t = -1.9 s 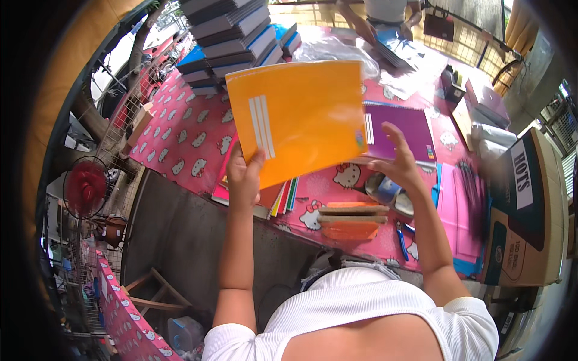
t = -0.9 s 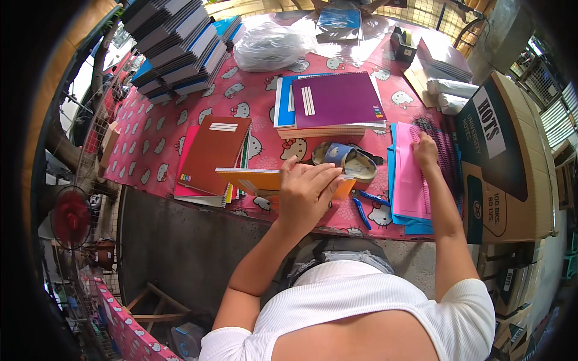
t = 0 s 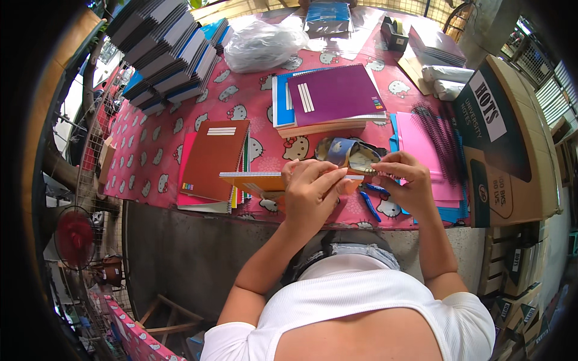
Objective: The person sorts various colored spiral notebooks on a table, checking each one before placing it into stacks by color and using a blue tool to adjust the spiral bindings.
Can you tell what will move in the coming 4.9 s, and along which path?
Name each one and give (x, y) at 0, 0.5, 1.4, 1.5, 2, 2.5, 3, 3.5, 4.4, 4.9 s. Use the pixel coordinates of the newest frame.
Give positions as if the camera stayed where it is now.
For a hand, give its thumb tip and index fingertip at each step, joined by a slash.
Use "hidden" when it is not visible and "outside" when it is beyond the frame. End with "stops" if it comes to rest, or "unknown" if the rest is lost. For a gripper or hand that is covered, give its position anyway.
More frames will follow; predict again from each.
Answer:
orange spiral notebook: (280, 182) (278, 184) (275, 187) (273, 191) (276, 190) (269, 187) (297, 187) (290, 190) (291, 186) (330, 172)
blue slide slipper: (348, 153) (348, 153) (348, 153) (348, 153) (406, 141) (347, 155) (316, 141) (304, 128) (308, 149) (308, 149)
blue-handled cutting pliers: (370, 198) (370, 198) (370, 198) (370, 198) (370, 198) (370, 198) (370, 198) (370, 198) (339, 197) (320, 196)
black spiral binding coil: (402, 178) (405, 176) (404, 187) (395, 190) (369, 188) (350, 184) (349, 174) (318, 171) (302, 171) (337, 155)
left hand: (346, 181)/(342, 170) (347, 182)/(341, 174) (339, 190)/(336, 178) (339, 200)/(336, 187) (334, 191)/(324, 180) (330, 185)/(311, 159) (291, 187)/(274, 177) (259, 179)/(237, 166) (229, 176)/(228, 166) (309, 165)/(303, 156)
right hand: (375, 178)/(373, 165) (372, 185)/(368, 174) (356, 187)/(358, 179) (363, 183)/(364, 176) (377, 157)/(371, 133) (359, 171)/(347, 149) (336, 156)/(323, 133) (300, 160)/(280, 138) (363, 184)/(369, 168) (326, 207)/(330, 178)

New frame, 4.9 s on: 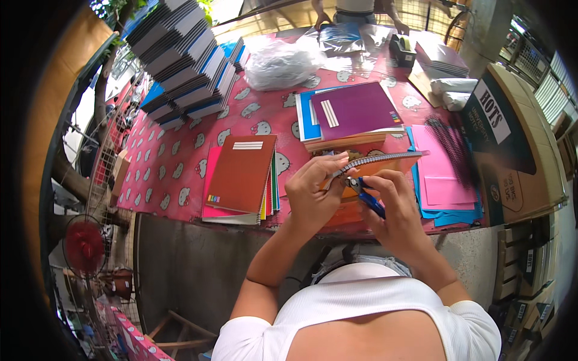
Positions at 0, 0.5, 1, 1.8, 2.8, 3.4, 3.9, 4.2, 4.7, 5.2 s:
orange spiral notebook: (372, 173) (354, 170) (227, 180) stops
purple spiral notebook: (356, 110) (356, 110) (356, 110) (344, 182) (317, 191) (314, 189) stops
blue-handled cutting pliers: (366, 194) (363, 200) (395, 200) stops
black spiral binding coil: (377, 158) (359, 146) (198, 182) (203, 178) hidden hidden hidden hidden hidden hidden
black spiral binding coil: hidden hidden hidden hidden (435, 135) (442, 152) (432, 184) (429, 175) stops
left hand: (349, 170)/(345, 161) (310, 162)/(300, 160) (192, 200)/(193, 204) (292, 194)/(282, 181) (371, 191)/(371, 164) (373, 180)/(367, 177) (373, 180)/(366, 175) (375, 182)/(369, 176) (378, 187)/(368, 182) (378, 186)/(369, 181)
right hand: (365, 207)/(371, 180) (362, 211)/(360, 196) (394, 109)/(409, 102) (379, 181)/(378, 162) (433, 138)/(442, 132) (443, 132)/(443, 124) (397, 215)/(386, 175) (404, 181)/(400, 166) (400, 180)/(397, 169) (394, 185)/(393, 174)

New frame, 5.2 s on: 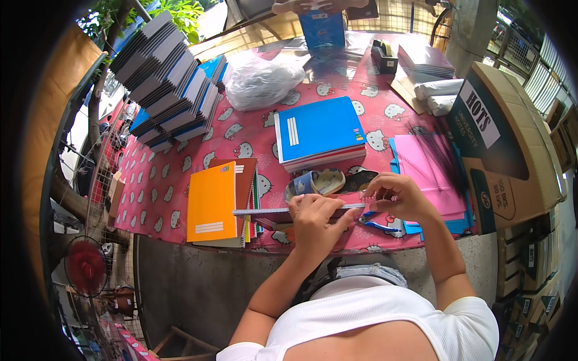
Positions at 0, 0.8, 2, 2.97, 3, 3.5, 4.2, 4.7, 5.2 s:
purple spiral notebook: (287, 218) (288, 217) (288, 217) (289, 216) (289, 215) (305, 219) (312, 216) (307, 213) (304, 211)
blue slide slipper: (315, 183) (315, 183) (315, 183) (357, 186) (356, 180) (374, 164) (311, 183) (276, 178) (308, 174)
black spiral binding coil: (406, 193) (408, 195) (409, 196) (378, 204) (373, 202) (362, 207) (346, 209) (311, 202) (310, 200)
left hand: (353, 210)/(342, 205) (356, 212)/(347, 203) (344, 208)/(344, 203) (343, 216)/(333, 205) (342, 216)/(332, 204) (319, 220)/(307, 211) (290, 216)/(273, 207) (265, 216)/(237, 201) (252, 213)/(248, 201)
right hand: (370, 208)/(368, 197) (367, 213)/(367, 206) (357, 209)/(360, 197) (374, 187)/(364, 168) (375, 184)/(364, 166) (360, 191)/(341, 167) (324, 201)/(303, 184) (299, 188)/(277, 171) (331, 173)/(328, 152)

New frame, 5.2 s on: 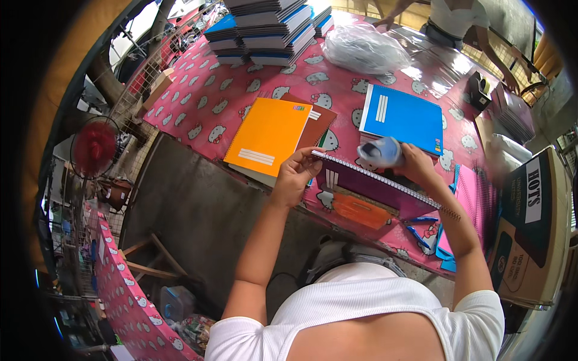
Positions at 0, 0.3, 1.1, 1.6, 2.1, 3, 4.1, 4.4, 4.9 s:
purple spiral notebook: (373, 187) (371, 188) (378, 194) (374, 192) (384, 188) (409, 194) (393, 192) (359, 221) (252, 95)
blue slide slipper: (379, 153) (381, 171) stops
blue-handled cutting pliers: (419, 229) (419, 229) hidden hidden (418, 234) (455, 240) (458, 234) (456, 243) (456, 243)
black spiral binding coil: (383, 180) (374, 174) (414, 200) (385, 187) (391, 176) (417, 178) (400, 175) (367, 217) (207, 101)
left hand: (320, 163)/(322, 150) (327, 167)/(322, 161) (332, 174)/(332, 159) (327, 174)/(328, 162) (336, 159)/(334, 148) (369, 175)/(359, 166) (351, 163)/(336, 147) (344, 224)/(320, 201) (148, 128)/(150, 117)
right hand: (399, 165)/(404, 144) (399, 151)/(428, 108) (340, 192)/(354, 177) (345, 178)/(357, 164) (410, 233)/(423, 219) (438, 243)/(456, 236) (451, 232)/(467, 229) (400, 218)/(427, 177) (281, 108)/(294, 100)

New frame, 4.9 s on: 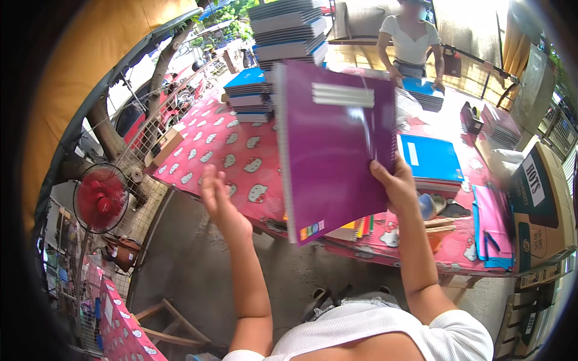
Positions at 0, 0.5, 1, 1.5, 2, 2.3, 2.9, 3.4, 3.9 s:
orange spiral notebook: (308, 189) (308, 189) (325, 176) (327, 167) (358, 182) hidden hidden hidden hidden
purple spiral notebook: (336, 149) (332, 205) (354, 197) (350, 197) (340, 209) (328, 222) (303, 218) (287, 210) (320, 221)
stack of spiral notebooks with a brown cover: (350, 230) (350, 230) (373, 169) (369, 175) (360, 174) (331, 191) (302, 196) (286, 189) (322, 198)
black spiral binding coil: (284, 153) (365, 202) (386, 200) hidden hidden hidden hidden hidden hidden
left hand: (214, 179)/(206, 168) (304, 186)/(304, 187) (333, 181)/(324, 182) (337, 174)/(337, 170) (312, 194)/(326, 180) (316, 191)/(341, 166) (295, 194)/(321, 157) (284, 188)/(301, 148) (292, 208)/(311, 173)
right hand: (373, 160)/(373, 152) (356, 206)/(377, 201) (380, 185)/(381, 200) (368, 199)/(378, 199) (345, 232)/(380, 226) (328, 240)/(381, 237) (319, 233)/(361, 238) (305, 224)/(347, 227) (307, 243)/(329, 236)

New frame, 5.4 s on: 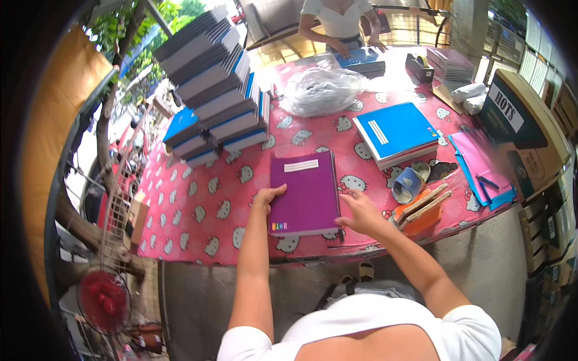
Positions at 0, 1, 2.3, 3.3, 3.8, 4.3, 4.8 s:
light blue notebook: (396, 129) (402, 129) (412, 122) (417, 171) (416, 177) (400, 201) (395, 198)
stack of spiral notebooks with a brown cover: (311, 203) (336, 191) stops
black spiral binding coil: (336, 193) (394, 163) stops
orange wooden notebook holder: (422, 210) (406, 214) (417, 211) stops
left hand: (286, 184)/(287, 187) (412, 222)/(410, 196) (386, 127)/(375, 116) (383, 177)/(377, 166) (382, 184)/(375, 174) (447, 188)/(441, 151) (449, 184)/(448, 175)
right hand: (337, 221)/(344, 194) (383, 162)/(372, 153) (441, 127)/(441, 115) (433, 190)/(435, 176) (430, 197)/(433, 185) (426, 209)/(426, 198) (467, 165)/(474, 162)

